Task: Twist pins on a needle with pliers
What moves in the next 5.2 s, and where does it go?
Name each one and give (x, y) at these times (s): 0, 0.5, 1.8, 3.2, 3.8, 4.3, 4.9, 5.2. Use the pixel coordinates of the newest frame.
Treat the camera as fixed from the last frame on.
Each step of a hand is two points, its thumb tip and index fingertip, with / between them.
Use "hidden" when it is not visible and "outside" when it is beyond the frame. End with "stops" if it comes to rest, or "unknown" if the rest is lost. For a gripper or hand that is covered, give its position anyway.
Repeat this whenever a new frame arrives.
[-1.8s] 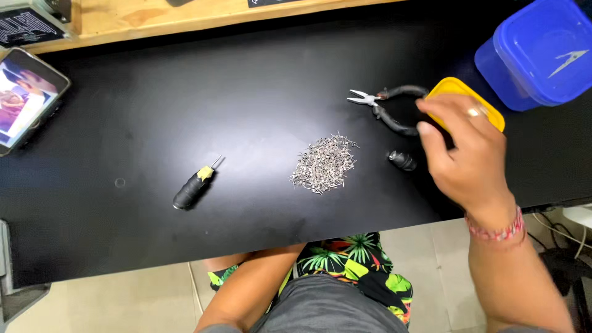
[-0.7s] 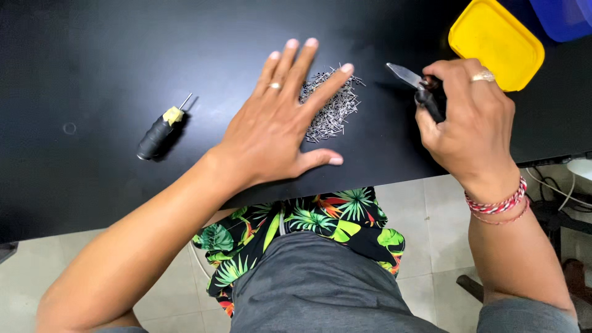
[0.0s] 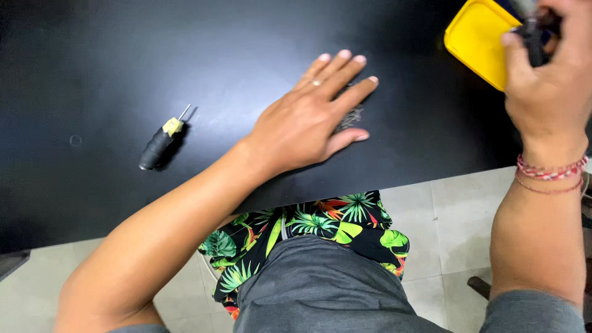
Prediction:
black-handled pliers: (531, 30) (504, 91) (534, 79) (356, 131) (369, 118) (458, 115) (467, 117) (467, 117)
black-handled needle tool: (160, 143) (160, 143) (160, 143) (171, 141) (172, 151) (279, 192) (318, 200) (323, 203)
piece of yellow tape: (172, 126) (172, 126) (172, 126) (172, 130) (180, 134) (285, 179) (327, 191) (336, 194)
pile of small metal pins: (350, 113) (354, 98) (378, 52) (369, 62) stops
left hand: (368, 136)/(375, 82) (369, 150)/(373, 61) (349, 146)/(357, 94) (181, 139)/(170, 124) (181, 155)/(169, 145) (295, 201)/(297, 171) (327, 208)/(318, 186) (328, 215)/(328, 191)
right hand: (512, 36)/(537, 10) (474, 89)/(506, 74) (504, 81)/(516, 66) (372, 131)/(351, 126) (353, 121)/(363, 109) (440, 122)/(454, 105) (339, 198)/(338, 202) (348, 201)/(346, 207)

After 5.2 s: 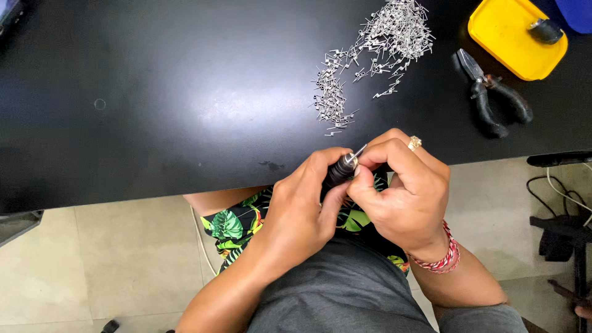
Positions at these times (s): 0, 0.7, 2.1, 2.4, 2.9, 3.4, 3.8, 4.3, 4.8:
black-handled needle tool: (340, 170) (329, 174) (342, 174) (341, 165) (342, 167) (338, 170) (337, 170) (335, 175) (318, 198)
piece of yellow tape: (354, 162) (349, 163) (497, 169) (351, 168) (350, 166) (346, 168) (343, 176) (370, 155) (441, 161)
left hand: (345, 184)/(346, 158) (345, 185)/(332, 156) (335, 186)/(344, 165) (340, 185)/(343, 166) (344, 187)/(346, 161) (342, 189)/(343, 160) (341, 189)/(345, 163) (337, 193)/(339, 173) (326, 213)/(332, 189)
right hand: (366, 168)/(365, 172) (361, 164)/(360, 173) (504, 164)/(506, 179) (365, 184)/(347, 175) (362, 173)/(348, 172) (359, 169)/(349, 176) (362, 171)/(350, 176) (378, 155)/(375, 160) (452, 163)/(453, 163)

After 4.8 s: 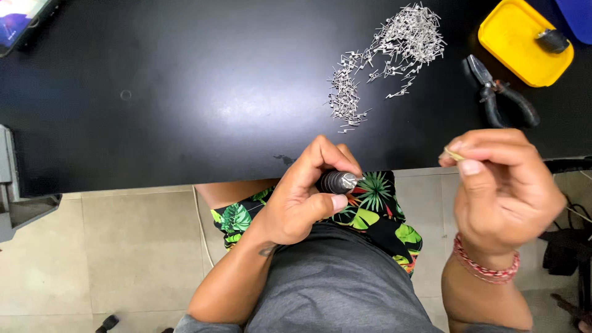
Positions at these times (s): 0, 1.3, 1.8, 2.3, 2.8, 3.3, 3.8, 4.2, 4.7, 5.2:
black-handled needle tool: (337, 182) (321, 168) hidden hidden hidden hidden hidden (356, 182) hidden hidden
left hand: (343, 198)/(349, 176) (327, 180)/(330, 158) (353, 208)/(380, 186) (359, 217)/(372, 207) (367, 190)/(374, 189) (352, 192)/(365, 176) (354, 209)/(364, 197) (354, 188)/(360, 178) (363, 195)/(365, 186) (357, 186)/(369, 178)

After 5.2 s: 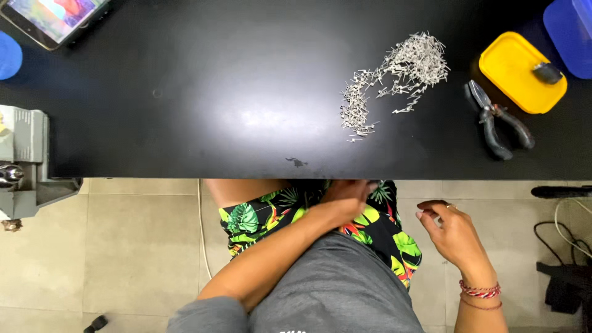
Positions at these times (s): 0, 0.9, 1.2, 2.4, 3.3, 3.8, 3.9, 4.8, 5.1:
black-handled needle tool: hidden (341, 213) (349, 229) (359, 217) hidden hidden hidden (352, 218) (350, 218)
left hand: (363, 197)/(375, 190) (349, 221)/(352, 212) (350, 238)/(354, 227) (383, 243)/(366, 209) (374, 255)/(368, 200) (373, 258)/(369, 204) (375, 260)/(369, 202) (369, 231)/(365, 204) (372, 238)/(370, 214)
right hand: (421, 214)/(418, 209) (377, 236)/(376, 246) (380, 257)/(375, 265) (362, 237)/(357, 225) (355, 222)/(355, 223) (357, 218)/(355, 227) (362, 219)/(359, 229) (352, 229)/(349, 219) (357, 228)/(354, 222)

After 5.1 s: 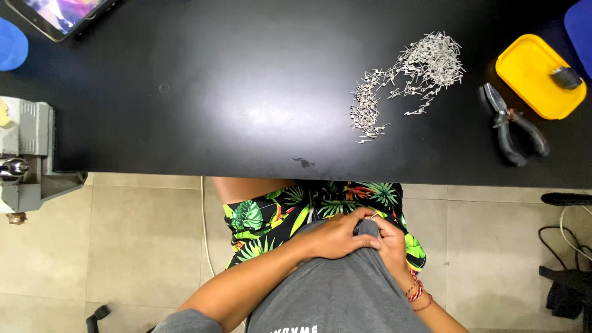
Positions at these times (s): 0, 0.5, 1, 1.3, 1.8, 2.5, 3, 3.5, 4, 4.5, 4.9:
black-handled pliers: (510, 123) (510, 123) (510, 123) (510, 123) (510, 123) (523, 110) (371, 158) (372, 142) (419, 137) (408, 138) (384, 154)
black-handled needle tool: (358, 220) (354, 221) (341, 197) (340, 176) (310, 121) (302, 108) (295, 116) (296, 138) (328, 156) (314, 149) (321, 158)
single metal pin: hidden hidden hidden hidden hidden hidden hidden hidden (362, 143) (351, 140) (337, 129)
left hand: (380, 241)/(378, 216) (368, 236)/(372, 220) (355, 212)/(352, 197) (343, 180)/(351, 184) (327, 131)/(325, 114) (312, 109)/(315, 104) (300, 119)/(296, 113) (316, 129)/(320, 127) (354, 150)/(354, 153) (343, 142)/(350, 138) (330, 135)/(331, 133)
right hand: (363, 229)/(360, 223) (406, 229)/(396, 218) (402, 224)/(397, 219) (419, 221)/(413, 217) outside/(579, 83) (511, 131)/(510, 93) (363, 141)/(361, 140) (381, 136)/(364, 131) (377, 143)/(395, 128) (380, 151)/(383, 130) (378, 158)/(365, 132)

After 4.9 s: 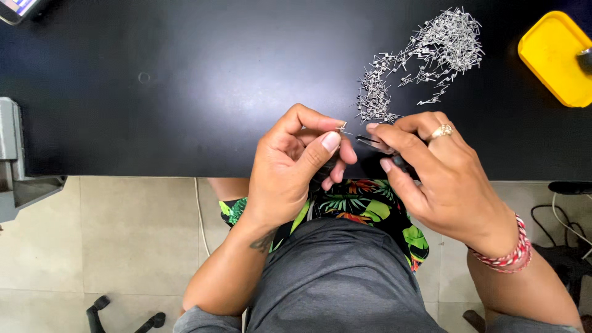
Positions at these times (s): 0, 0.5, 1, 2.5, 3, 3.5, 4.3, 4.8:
black-handled pliers: (393, 154) (387, 160) (389, 162) (390, 177) (394, 173) (387, 193) (402, 216) (401, 219)
black-handled needle tool: (326, 165) (325, 169) (324, 171) (330, 186) hidden hidden hidden hidden
single metal pin: (343, 130) (345, 137) (344, 139) (347, 157) (346, 156) (343, 187) (351, 228) (341, 238)
left hand: (335, 138)/(336, 134) (337, 142)/(339, 139) (336, 144)/(336, 143) (339, 163)/(338, 161) (342, 164)/(341, 158) (341, 189)/(339, 185) (347, 221)/(346, 219) (339, 234)/(341, 230)
right hand: (388, 159)/(374, 130) (380, 165)/(363, 140) (380, 167)/(367, 139) (387, 178)/(370, 155) (392, 174)/(376, 148) (390, 194)/(367, 173) (397, 208)/(370, 199) (384, 203)/(373, 201)

